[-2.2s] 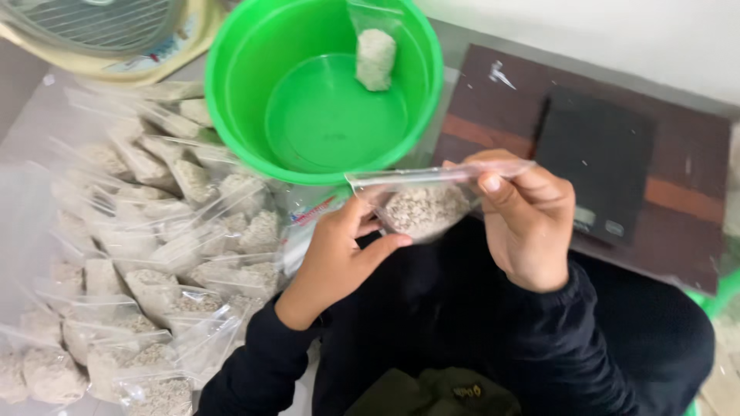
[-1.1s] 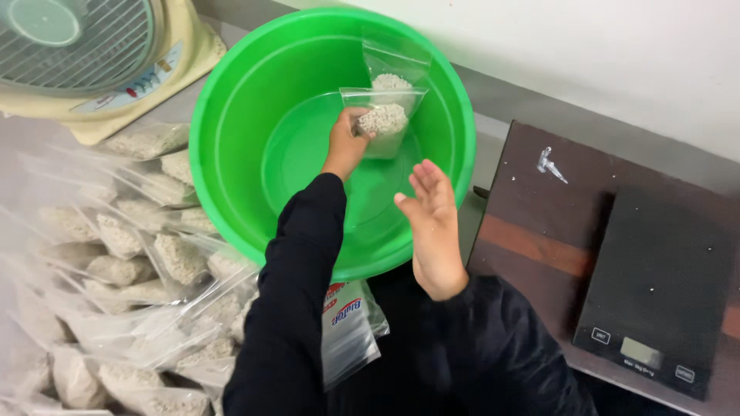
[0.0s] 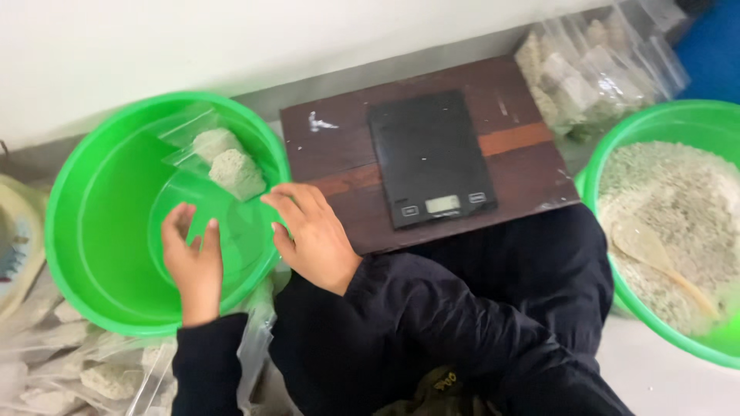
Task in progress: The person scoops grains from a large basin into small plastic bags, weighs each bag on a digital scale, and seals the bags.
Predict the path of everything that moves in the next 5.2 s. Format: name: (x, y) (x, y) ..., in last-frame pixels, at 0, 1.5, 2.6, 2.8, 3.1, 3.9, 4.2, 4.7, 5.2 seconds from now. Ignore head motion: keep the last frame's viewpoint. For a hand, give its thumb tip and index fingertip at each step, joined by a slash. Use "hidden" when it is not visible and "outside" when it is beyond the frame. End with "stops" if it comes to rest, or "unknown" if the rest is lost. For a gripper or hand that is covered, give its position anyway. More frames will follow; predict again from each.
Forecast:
pack of empty zip bags: (257, 335) (257, 335) (250, 337) (242, 345) (244, 344) (253, 347) stops
left hand: (214, 225)/(186, 208) (269, 364)/(260, 347) (252, 361)/(253, 362) (251, 379)/(248, 364) (258, 383)/(260, 384) (262, 399)/(270, 388) (265, 394)/(268, 390) (252, 397)/(258, 385) (269, 380)/(249, 383)
right hand: (277, 226)/(262, 197) (412, 261)/(404, 241) (294, 333)/(280, 323) (285, 355)/(249, 342) (264, 377)/(260, 371) (285, 357)/(284, 360) (283, 363)/(279, 355) (294, 362)/(261, 348) (282, 348)/(285, 348)

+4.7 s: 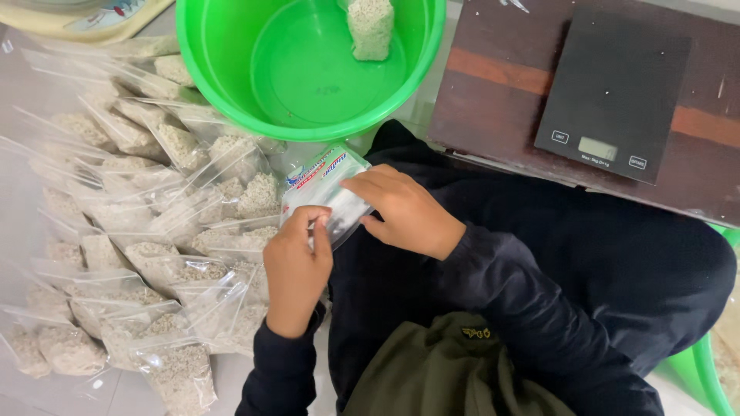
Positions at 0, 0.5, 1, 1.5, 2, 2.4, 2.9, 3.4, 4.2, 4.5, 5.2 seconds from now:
clear zip bag: hidden (339, 208) (345, 203) (511, 136) (678, 99) (681, 120) (610, 141) (656, 146) (686, 170) (683, 170) (696, 177)
pack of empty zip bags: (324, 191) (322, 188) (323, 188) (345, 189) (344, 201) stops
left hand: (318, 221)/(327, 215) (341, 216)/(325, 206) (320, 208)/(311, 195) (354, 197)/(340, 174) outside (656, 193)/(663, 179) (658, 219)/(655, 217) (707, 247)/(716, 220) (714, 262)/(720, 234) (717, 269)/(723, 239) (723, 277)/(733, 245)
right hand: (363, 217)/(343, 186) (352, 201)/(355, 203) (381, 187)/(375, 194) (607, 133)/(603, 131) outside (650, 201)/(695, 182) (599, 247)/(659, 213) (627, 258)/(676, 223) (650, 277)/(690, 236) (651, 283)/(687, 239) (680, 291)/(704, 246)

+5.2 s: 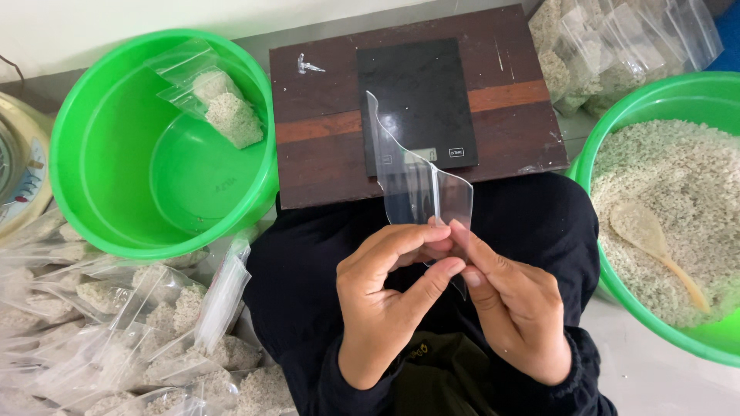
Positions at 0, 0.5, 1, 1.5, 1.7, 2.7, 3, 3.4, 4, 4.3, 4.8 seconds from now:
clear zip bag: (416, 183) (438, 197) (433, 192) (450, 175) (447, 187) (468, 187) (464, 175) (454, 160) (440, 146) (456, 144) (452, 150)
left hand: (458, 258)/(448, 232) (454, 259)/(443, 239) (478, 272)/(432, 231) (467, 260)/(447, 221) (450, 250)/(449, 227) (430, 246)/(440, 233) (445, 239)/(461, 227) (442, 210)/(450, 211) (394, 183)/(401, 188) (408, 205)/(423, 210) (425, 209)/(432, 213)
right hand: (466, 272)/(461, 229) (484, 277)/(459, 235) (464, 270)/(456, 255) (460, 261)/(462, 250) (449, 270)/(459, 264) (476, 257)/(476, 263) (456, 237)/(474, 195) (463, 215)/(452, 199) (466, 183)/(461, 160) (478, 182)/(472, 153) (453, 214)/(462, 179)

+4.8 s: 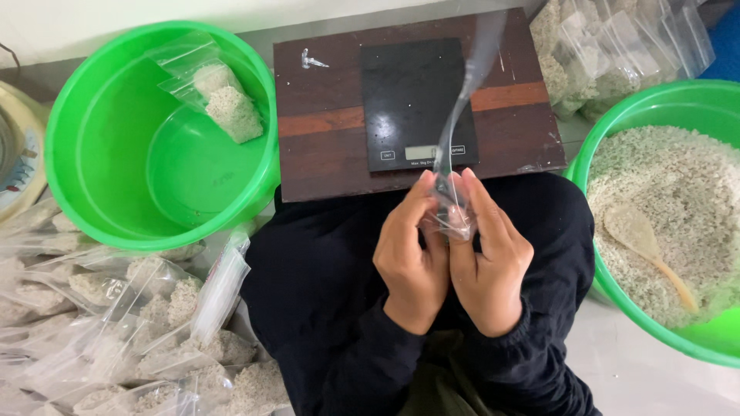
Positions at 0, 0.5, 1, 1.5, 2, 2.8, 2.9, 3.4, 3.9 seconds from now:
clear zip bag: (457, 144) (476, 149) (458, 166) (446, 204) (461, 191) (477, 209) (485, 207) (509, 205) (494, 220)
left hand: (430, 202)/(437, 206) (435, 214)/(431, 218) (448, 244)/(428, 172) (479, 236)/(443, 165) (469, 236)/(427, 135) (477, 286)/(449, 144) (465, 293)/(419, 144) (431, 299)/(406, 154) (490, 263)/(487, 192)
right hand: (456, 208)/(466, 174) (465, 216)/(454, 179) (502, 228)/(479, 181) (493, 217)/(447, 186) (501, 261)/(517, 194) (510, 268)/(519, 245) (517, 254)/(526, 231) (562, 264)/(565, 242) (496, 276)/(517, 255)

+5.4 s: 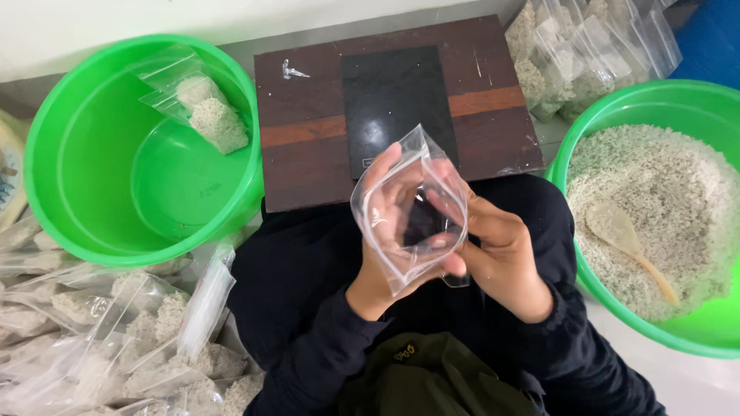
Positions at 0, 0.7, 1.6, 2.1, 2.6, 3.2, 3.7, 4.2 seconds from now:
clear zip bag: (414, 210) (444, 195) (714, 179) (648, 169) (653, 170) (661, 184) (657, 194) (658, 200)
cream rice paddle: (627, 243) (627, 243) (627, 243) (593, 248) outside (632, 228) outside outside
left hand: (460, 276)/(395, 148) (491, 272)/(443, 133) outside/(718, 132) (677, 207)/(645, 131) (671, 202)/(646, 131) (674, 216)/(663, 141) (651, 229)/(673, 154) (645, 231)/(685, 165)
right hand: (436, 236)/(431, 200) (471, 232)/(475, 181) (739, 254)/outside (612, 273)/(616, 275) outside (659, 251)/(661, 266) outside outside

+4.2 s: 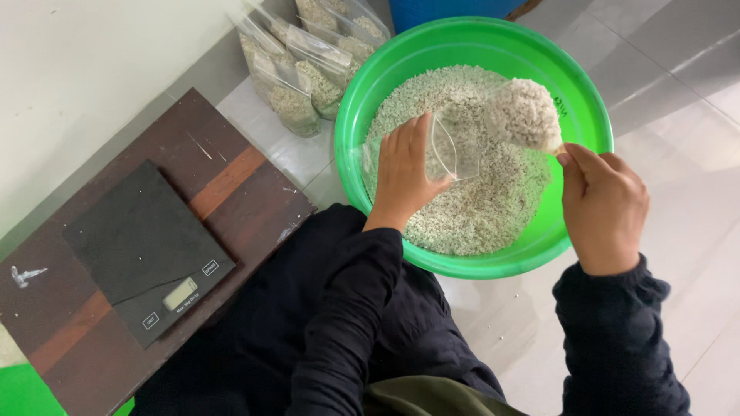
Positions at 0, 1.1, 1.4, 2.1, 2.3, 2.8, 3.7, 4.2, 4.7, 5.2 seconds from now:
clear zip bag: (437, 150) (434, 157) (435, 153) (423, 148) (424, 148) (416, 148) (395, 144) (407, 144) (423, 151) (424, 150)
cream rice paddle: (534, 121) (472, 149) (467, 149) (452, 134) (448, 134) (458, 123) (468, 164) (475, 126) (483, 128) (470, 136)
left hand: (451, 177)/(429, 115) (460, 187)/(425, 120) (462, 187)/(423, 121) (460, 174)/(395, 113) (458, 172)/(392, 114) (451, 169)/(385, 116) (439, 159)/(363, 114) (443, 162)/(377, 115) (446, 172)/(405, 123) (447, 169)/(404, 122)
right hand: (567, 156)/(568, 151) (508, 167)/(510, 162) (503, 168)/(505, 162) (490, 170)/(498, 155) (486, 171)/(495, 154) (500, 163)/(508, 151) (481, 173)/(480, 168) (503, 154)/(502, 151) (534, 158)/(534, 150) (515, 171)/(514, 159)

